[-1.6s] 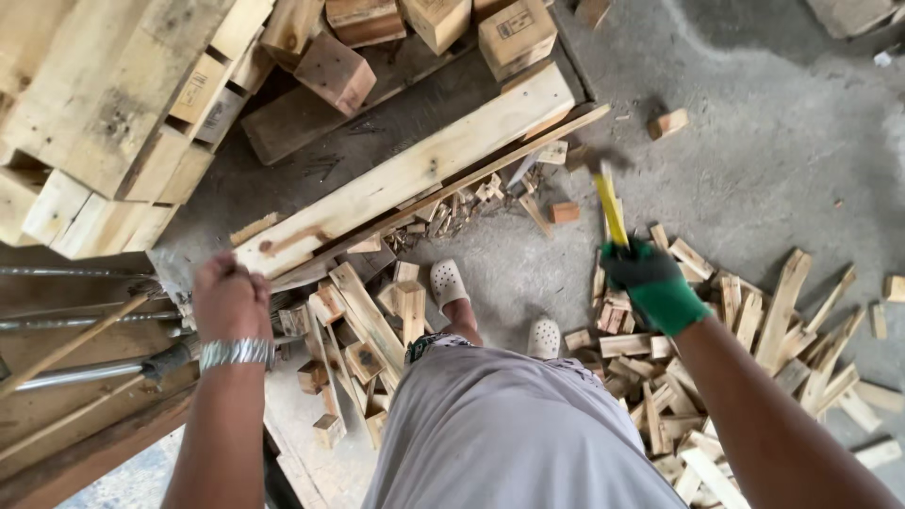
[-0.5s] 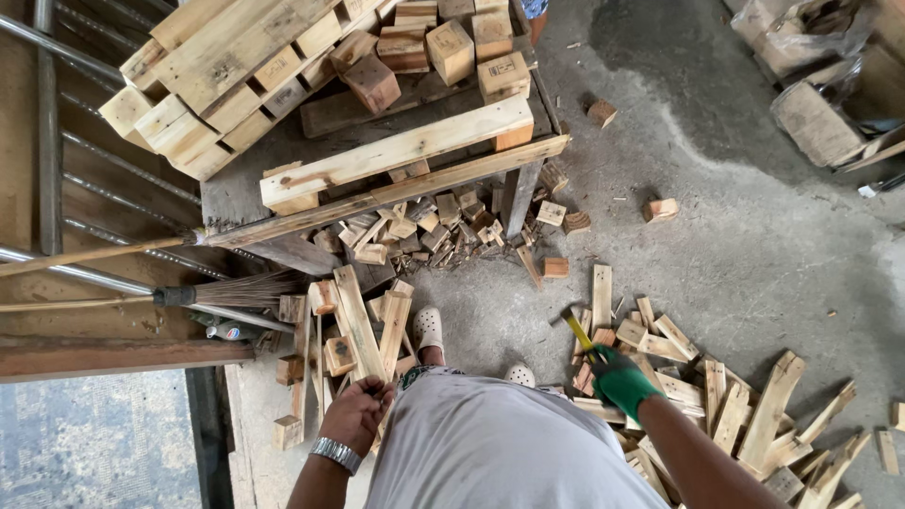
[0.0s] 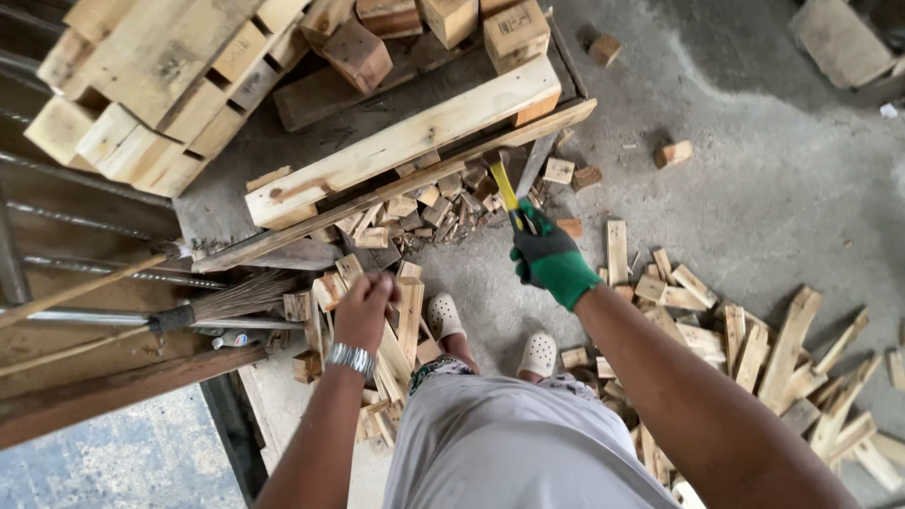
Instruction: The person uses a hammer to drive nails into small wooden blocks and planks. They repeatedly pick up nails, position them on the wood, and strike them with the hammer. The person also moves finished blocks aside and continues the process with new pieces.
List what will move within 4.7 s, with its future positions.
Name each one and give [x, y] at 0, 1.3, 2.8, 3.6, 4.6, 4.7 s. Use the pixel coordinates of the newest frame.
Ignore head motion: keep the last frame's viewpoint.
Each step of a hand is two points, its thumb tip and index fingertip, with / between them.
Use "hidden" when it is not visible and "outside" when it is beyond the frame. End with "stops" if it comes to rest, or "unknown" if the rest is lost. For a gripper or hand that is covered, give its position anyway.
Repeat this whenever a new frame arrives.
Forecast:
yellow-handled claw hammer: [508, 194] [492, 180] [462, 190] [474, 189] [464, 195] [479, 204]
left hand: [385, 281]/[392, 289] [423, 170]/[401, 134] [423, 174]/[400, 134] [418, 178]/[397, 135] stops
right hand: [512, 239]/[519, 205] [482, 224]/[502, 191] [464, 230]/[482, 195] [470, 237]/[489, 205] [468, 247]/[481, 214] [485, 265]/[495, 232]

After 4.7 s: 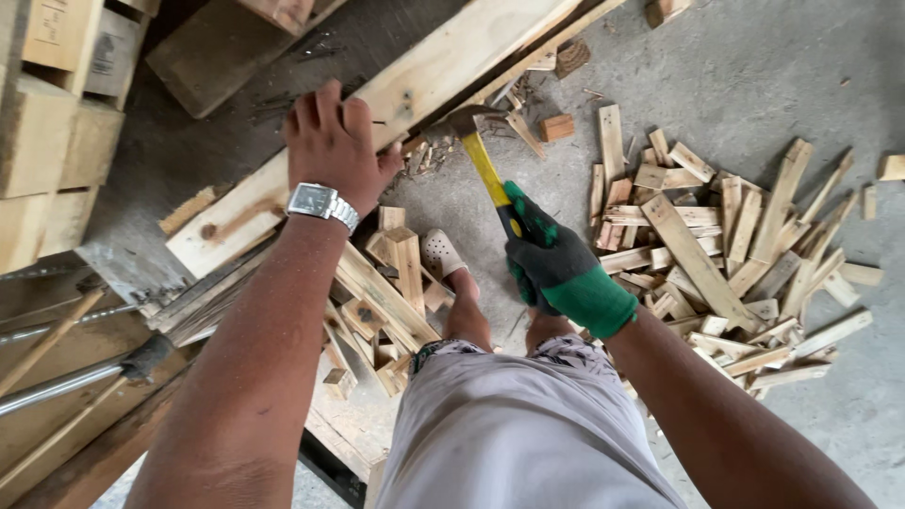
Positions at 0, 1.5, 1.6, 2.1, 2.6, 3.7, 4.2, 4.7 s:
yellow-handled claw hammer: [489, 177] [623, 239] [609, 239] [570, 247] [555, 216] [506, 179] [537, 180] [532, 190]
thin steel nail: hidden [373, 302] [378, 282] [372, 153] [388, 123] [403, 137] stops
left hand: [397, 145]/[354, 104] [364, 318]/[369, 305] [366, 287]/[369, 275] [352, 167]/[362, 147] [392, 123]/[388, 117] [404, 137]/[403, 135] [411, 150]/[386, 107] [398, 177]/[347, 91]
right hand: [515, 257]/[512, 205] [637, 291]/[631, 279] [631, 290]/[623, 283] [601, 312]/[593, 298] [578, 284]/[575, 270] [522, 242]/[525, 216] [551, 252]/[556, 232] [551, 253]/[558, 241]

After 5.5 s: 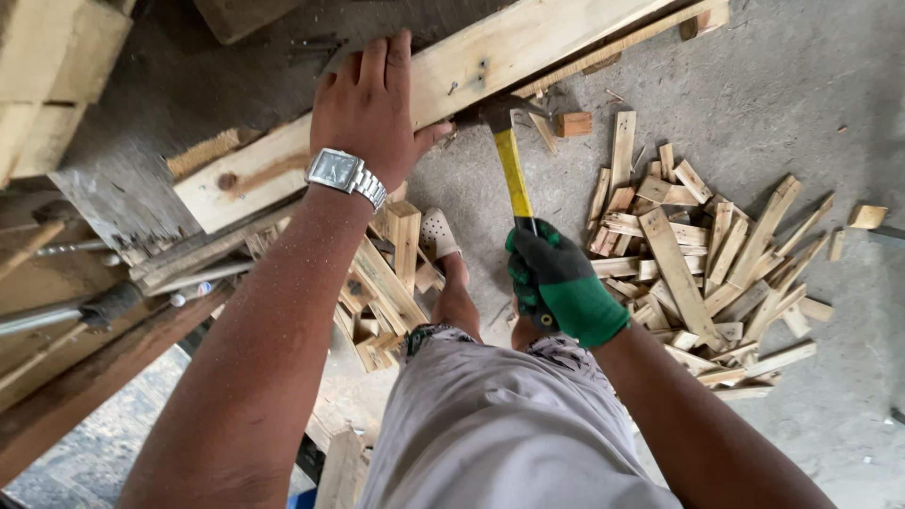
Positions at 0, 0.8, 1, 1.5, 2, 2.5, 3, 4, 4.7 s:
yellow-handled claw hammer: [515, 181] [591, 162] [544, 148] [742, 117] [627, 181] [583, 153] [529, 148] [604, 269] [564, 195]
left hand: [449, 129]/[400, 25] [447, 134]/[403, 31] [450, 136]/[406, 33] [454, 136]/[414, 37] [453, 141]/[413, 42] [453, 146]/[417, 45] [444, 153]/[410, 20] [319, 30]/[324, 33] [405, 77]/[407, 72]
right hand: [529, 249]/[528, 263] [581, 239]/[590, 220] [570, 232]/[576, 219] [673, 213]/[658, 217] [566, 233]/[564, 218] [588, 210]/[595, 192] [551, 207]/[573, 194] [609, 319]/[612, 309] [575, 255]/[576, 253]

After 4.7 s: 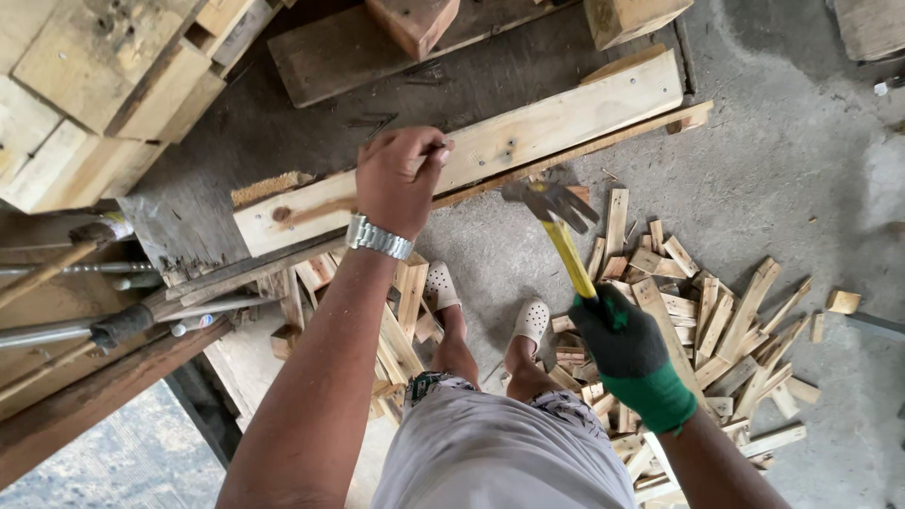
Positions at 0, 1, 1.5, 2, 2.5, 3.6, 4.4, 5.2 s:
yellow-handled claw hammer: [568, 257] [535, 196] [587, 184] [804, 195] [597, 222] [532, 197] [688, 292] [640, 156]
long pale plank with blocks attached: [464, 156] [464, 156] [464, 156] [464, 156] [464, 156] [464, 156] [380, 395] [399, 305]
left hand: [440, 147]/[442, 143] [451, 147]/[447, 146] [444, 148]/[445, 136] [394, 143]/[384, 147] [393, 144]/[386, 151] [397, 147]/[387, 158] [372, 492]/[338, 477] [407, 327]/[387, 308]
right hand: [577, 312]/[578, 311] [552, 264]/[559, 249] [577, 254]/[582, 249] [621, 259]/[615, 256] [575, 262]/[572, 257] [546, 252]/[555, 245] [684, 331]/[691, 323] [699, 168]/[701, 150]

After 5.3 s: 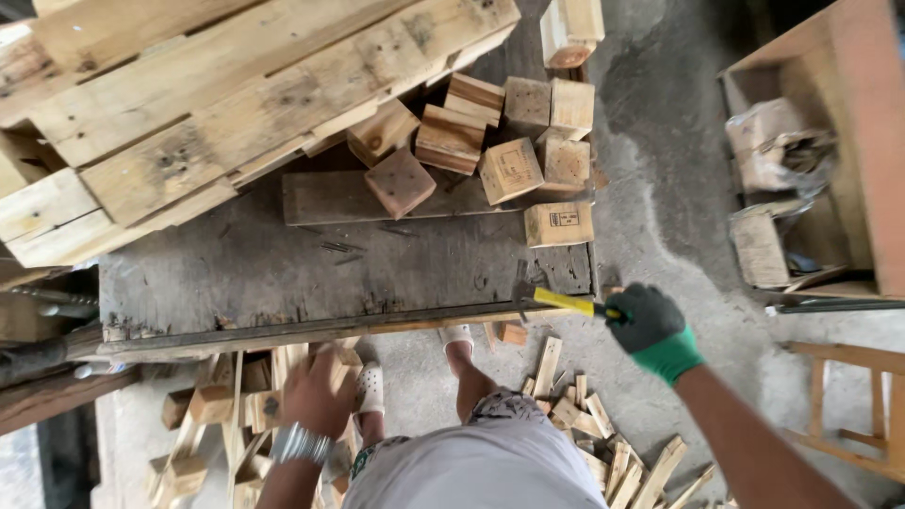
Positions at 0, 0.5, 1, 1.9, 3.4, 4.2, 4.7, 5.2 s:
yellow-handled claw hammer: [568, 303] [527, 278] [533, 278] [542, 279] stops
reddish-brown wooden block: [400, 182] [387, 195] [376, 313] [383, 317] [387, 317] [381, 314] [385, 315] [390, 312]
pale yellow wooden block: [511, 170] [511, 170] [466, 243] [430, 305] [428, 304] [429, 309] [420, 304] [419, 303]
left hand: [350, 375]/[330, 348] [386, 232]/[349, 163] [394, 358]/[358, 287] [390, 333]/[384, 283] [404, 332]/[391, 277] [395, 347]/[363, 273] [391, 342]/[376, 276] [409, 333]/[394, 277]
right hand: [605, 320]/[604, 308] [545, 276]/[545, 248] [459, 277]/[446, 210] [432, 296]/[426, 280] [425, 313]/[428, 269] [439, 332]/[412, 268] [432, 331]/[412, 271] [421, 322]/[408, 258]

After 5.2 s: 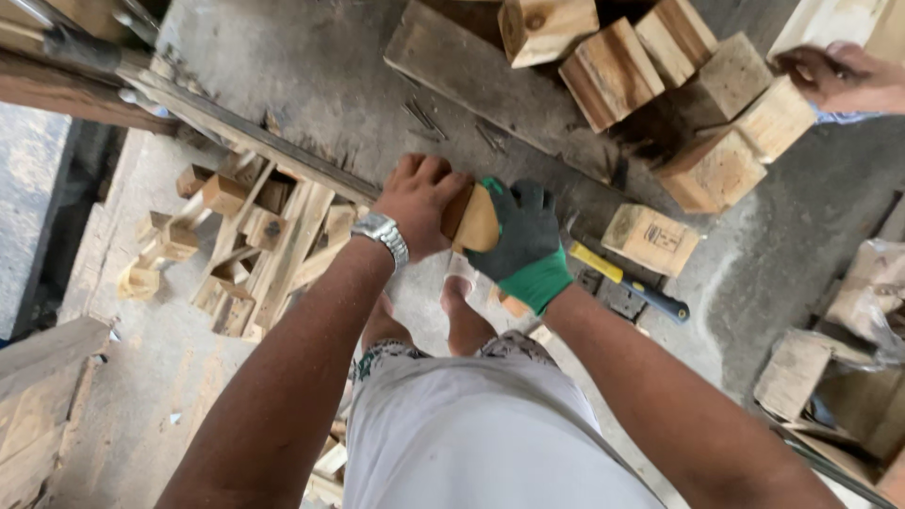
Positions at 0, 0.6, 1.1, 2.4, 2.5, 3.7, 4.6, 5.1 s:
pale yellow wooden block: [481, 219] [488, 226] [495, 225] [647, 156] stops
grey-brown weathered wooden block: [728, 79] [728, 79] [728, 79] [728, 79] [728, 79] [488, 222] [486, 226] [496, 227]
left hand: [451, 241]/[471, 177] [450, 241]/[471, 174] [460, 251]/[481, 176] [448, 245]/[475, 180] [443, 245]/[472, 181] [445, 236]/[480, 176] [462, 261]/[477, 173] [467, 260]/[483, 182]
right hand: [469, 239]/[498, 166] [493, 211]/[497, 189] [482, 256]/[505, 184] [678, 118]/[728, 66] [694, 107]/[764, 39] [489, 252]/[506, 190] [479, 253]/[500, 188] [771, 129]/[827, 92]

